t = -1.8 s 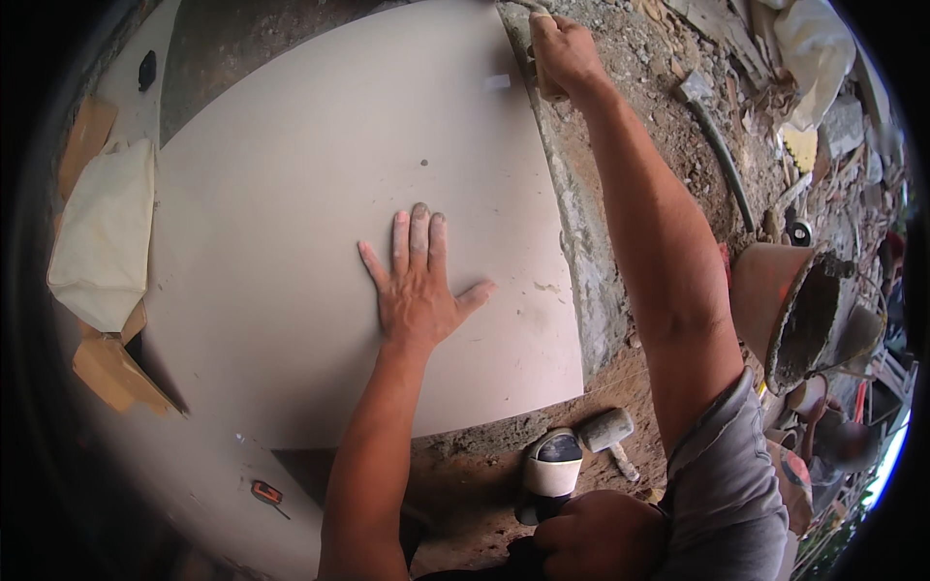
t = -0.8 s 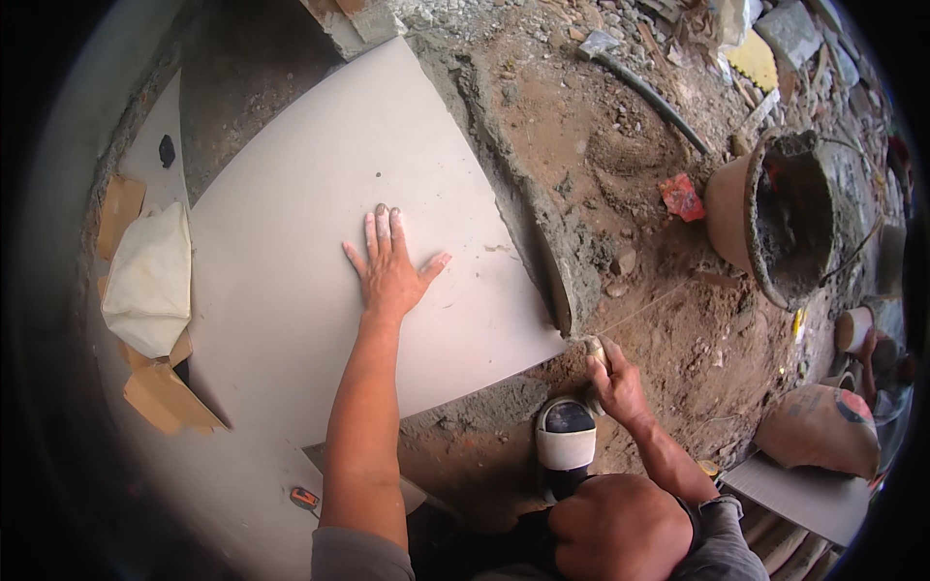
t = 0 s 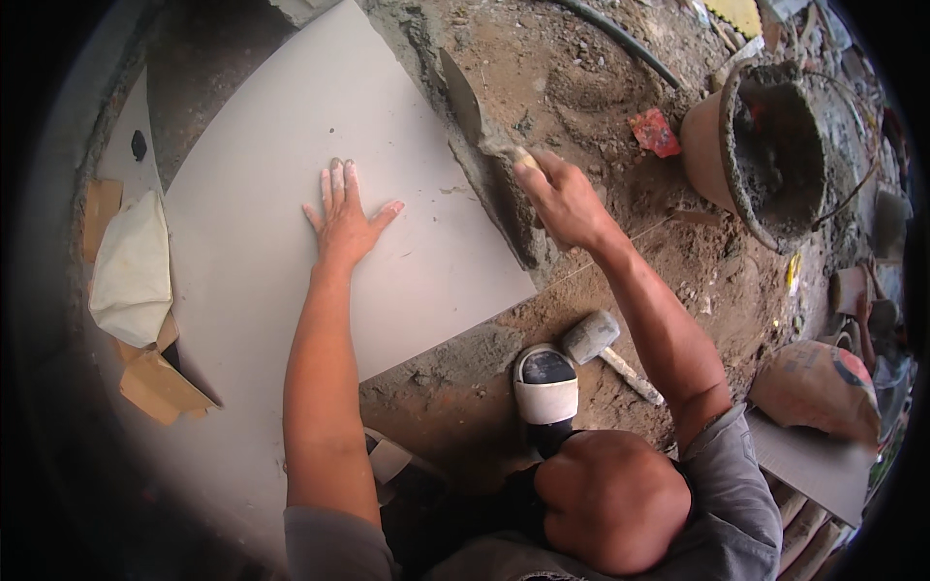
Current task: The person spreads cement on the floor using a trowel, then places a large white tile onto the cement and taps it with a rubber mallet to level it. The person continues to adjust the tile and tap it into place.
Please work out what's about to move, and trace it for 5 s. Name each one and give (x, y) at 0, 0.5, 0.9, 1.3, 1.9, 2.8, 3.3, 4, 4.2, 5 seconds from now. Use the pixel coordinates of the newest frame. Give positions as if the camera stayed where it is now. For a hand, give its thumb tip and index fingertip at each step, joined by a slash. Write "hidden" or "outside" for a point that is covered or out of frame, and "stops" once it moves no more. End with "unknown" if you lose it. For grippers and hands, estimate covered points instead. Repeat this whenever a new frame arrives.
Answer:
metal trowel with wooden handle: (471, 116) (528, 236) (492, 40) (502, 104) (520, 173) (534, 187) (540, 252) (570, 218) (555, 234) (472, 386)
right hand: (521, 168)/(527, 164) (580, 286)/(583, 269) (543, 95)/(555, 83) (551, 149)/(561, 142) (564, 223)/(574, 210) (554, 235)/(567, 225) (600, 326)/(613, 313) (591, 282)/(603, 273) (581, 299)/(590, 286) (537, 410)/(536, 392)

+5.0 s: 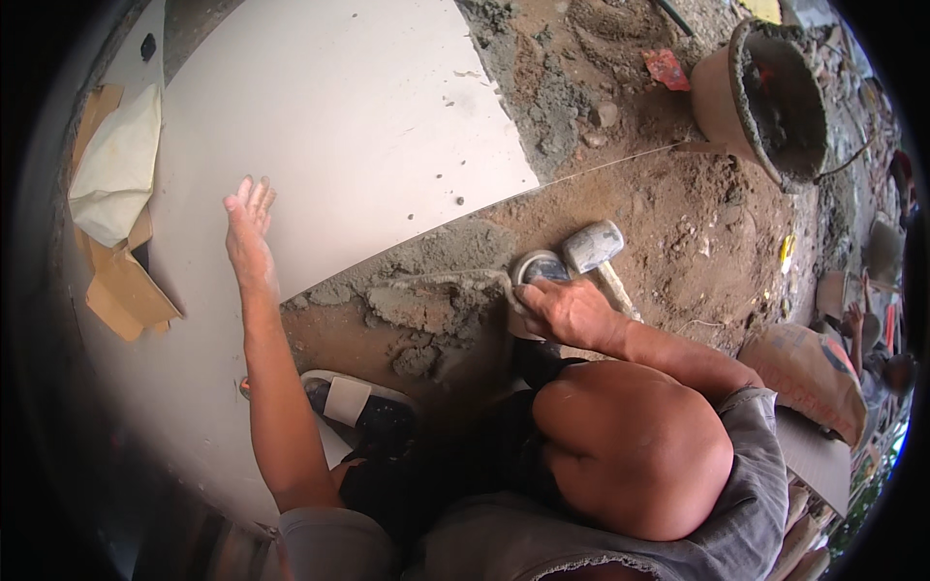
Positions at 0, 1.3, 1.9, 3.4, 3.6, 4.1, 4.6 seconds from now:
metal trowel with wooden handle: (458, 286) outside outside outside (557, 21) (538, 206) (600, 99)
left hand: (223, 195)/(247, 179) (387, 100)/(340, 82) unknown
right hand: (528, 321)/(527, 301) outside outside (594, 46)/(614, 61) (613, 110)/(633, 125) (567, 297)/(587, 297) (603, 163)/(614, 188)

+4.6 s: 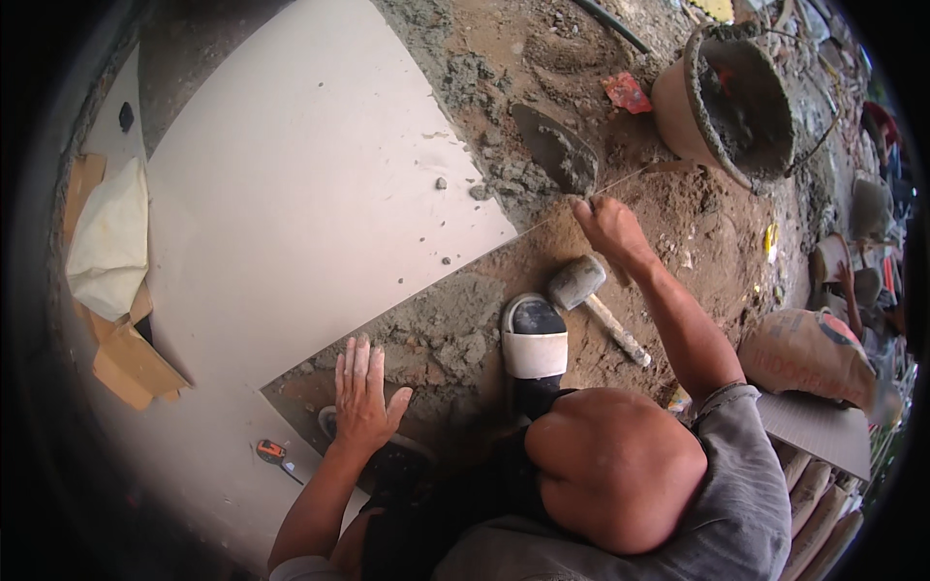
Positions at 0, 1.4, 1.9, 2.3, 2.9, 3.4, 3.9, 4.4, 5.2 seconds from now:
metal trowel with wooden handle: (561, 154) (672, 290) (668, 291) (622, 317) (622, 317) (622, 317) (622, 317) hidden hidden
rubber mallet: (586, 293) (586, 293) (586, 293) (585, 292) (396, 136) (398, 161) (388, 155) (346, 105) outside
left hand: (402, 392)/(373, 351) (383, 247)/(347, 215) (622, 264)/(618, 225) (367, 224)/(323, 193) (347, 197)/(300, 166) (337, 197)/(296, 171) (291, 144)/(261, 125) (293, 139)/(264, 123) (261, 144)/(235, 131)
right hand: (576, 202)/(590, 222) (660, 322)/(663, 333) (661, 329)/(669, 331) (611, 332)/(622, 319) (500, 206)/(503, 187) (493, 209)/(503, 201) (482, 214)/(491, 203) (424, 146)/(444, 152) (426, 55)/(447, 70)

